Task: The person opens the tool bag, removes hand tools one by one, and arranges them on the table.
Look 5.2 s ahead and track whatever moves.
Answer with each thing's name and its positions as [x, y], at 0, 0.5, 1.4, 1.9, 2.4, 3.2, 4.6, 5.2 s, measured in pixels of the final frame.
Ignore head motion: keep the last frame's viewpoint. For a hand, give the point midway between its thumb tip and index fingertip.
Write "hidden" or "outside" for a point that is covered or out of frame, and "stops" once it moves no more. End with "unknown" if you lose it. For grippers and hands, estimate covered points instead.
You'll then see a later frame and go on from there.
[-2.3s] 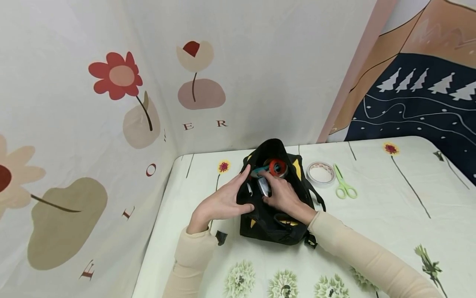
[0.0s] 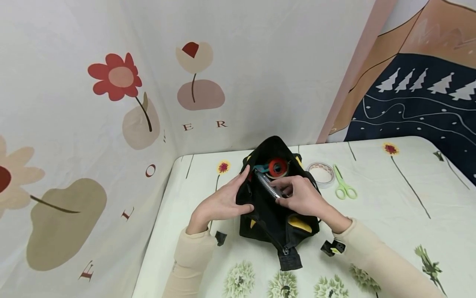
silver utility knife: [269, 185] [278, 179] [305, 177] [328, 172] [349, 172] [362, 174] [360, 178] [359, 178]
right hand: [267, 193] [278, 188] [307, 191] [329, 187] [347, 185] [358, 185] stops

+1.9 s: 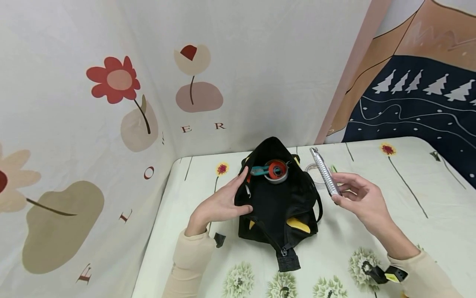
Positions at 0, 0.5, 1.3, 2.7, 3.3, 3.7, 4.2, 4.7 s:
silver utility knife: [325, 172] [346, 172] [359, 174] [357, 179] stops
right hand: [327, 187] [345, 186] [356, 186] [354, 188] [354, 186] [346, 178] [322, 173] [295, 169]

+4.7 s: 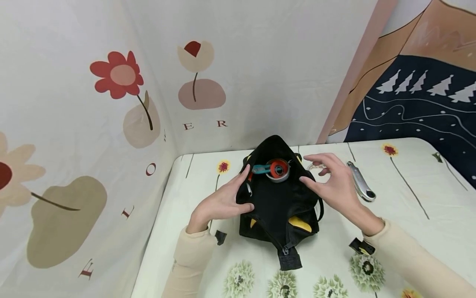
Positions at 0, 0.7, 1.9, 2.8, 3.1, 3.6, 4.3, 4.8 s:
right hand: [298, 168] [277, 161] [254, 168] [252, 170] [251, 169] [251, 169] [253, 172] [253, 174]

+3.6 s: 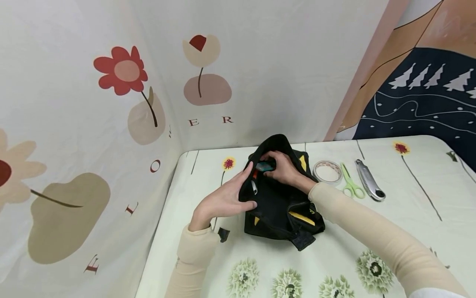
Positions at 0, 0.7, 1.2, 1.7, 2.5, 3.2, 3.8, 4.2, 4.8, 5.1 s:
teal utility knife: [265, 166] [266, 170] [266, 171] [267, 171] [269, 166] [275, 163] [291, 159] [314, 152] [357, 148] [368, 149]
right hand: [256, 167] [258, 170] [258, 172] [258, 172] [259, 166] [265, 163] [279, 157] [303, 150] [346, 144] [360, 146]

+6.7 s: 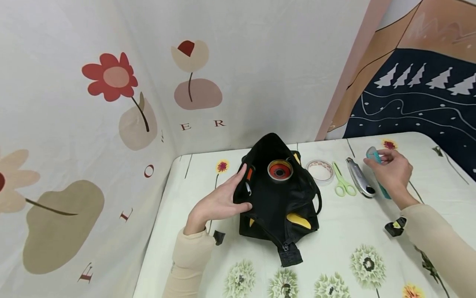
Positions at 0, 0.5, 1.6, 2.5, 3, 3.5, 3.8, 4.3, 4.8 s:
teal utility knife: [378, 167] [374, 171] [373, 177] stops
right hand: [369, 156] [366, 159] [365, 164] [365, 158] [355, 152] [322, 153] [302, 155] [279, 158] [267, 161]

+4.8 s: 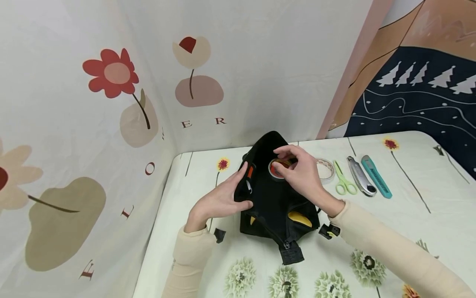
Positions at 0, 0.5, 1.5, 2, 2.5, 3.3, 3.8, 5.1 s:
gray tape roll with yellow core: [279, 169] [279, 169] [277, 170] [278, 170] [276, 173] [269, 179] [268, 180] [270, 170]
small red tape roll: [279, 169] [279, 169] [277, 170] [277, 171] [276, 175] [269, 181] [269, 181] [270, 188]
right hand: [268, 159] [260, 167] [261, 175] [263, 176] [262, 181] [261, 187] [263, 184] [265, 182]

